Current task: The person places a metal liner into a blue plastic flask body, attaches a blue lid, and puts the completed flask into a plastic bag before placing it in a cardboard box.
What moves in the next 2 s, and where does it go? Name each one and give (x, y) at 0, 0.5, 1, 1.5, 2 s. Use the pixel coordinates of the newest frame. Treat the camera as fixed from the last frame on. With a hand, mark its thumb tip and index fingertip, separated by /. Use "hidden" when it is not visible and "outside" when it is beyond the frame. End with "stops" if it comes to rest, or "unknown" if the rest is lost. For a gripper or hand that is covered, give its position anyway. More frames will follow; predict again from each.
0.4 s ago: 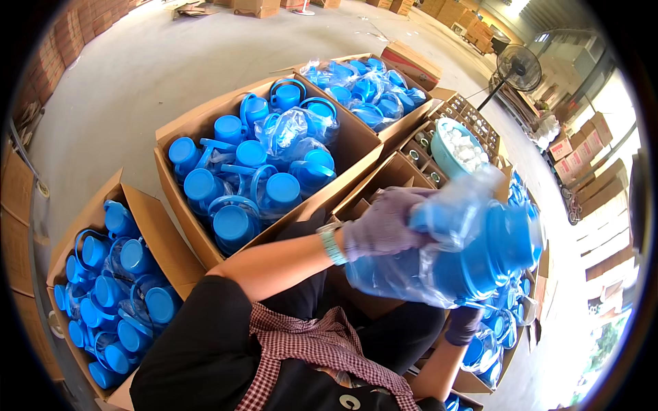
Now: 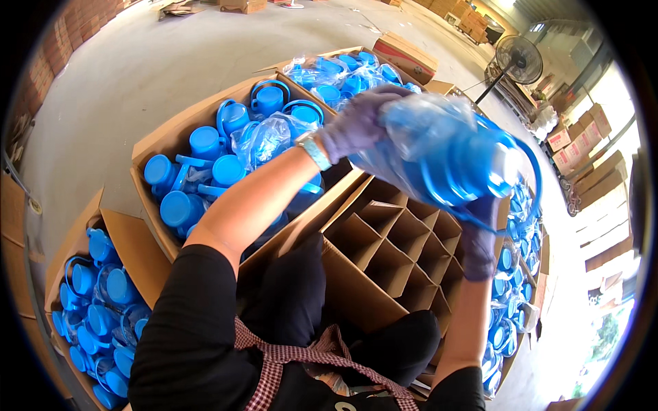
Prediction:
blue flask in clear plastic bag: (437, 156) (319, 139) (336, 158) stops
blue cup-shaped lid: hidden hidden (484, 336) (484, 362) (490, 309)
left hand: (400, 133)/(412, 108) (294, 144)/(298, 130) (290, 145)/(291, 136) (324, 160)/(321, 147) (444, 339)/(466, 289)
right hand: (454, 199)/(478, 165) (338, 147)/(347, 124) (401, 292)/(400, 272) (471, 352)/(488, 353) (461, 319)/(482, 304)

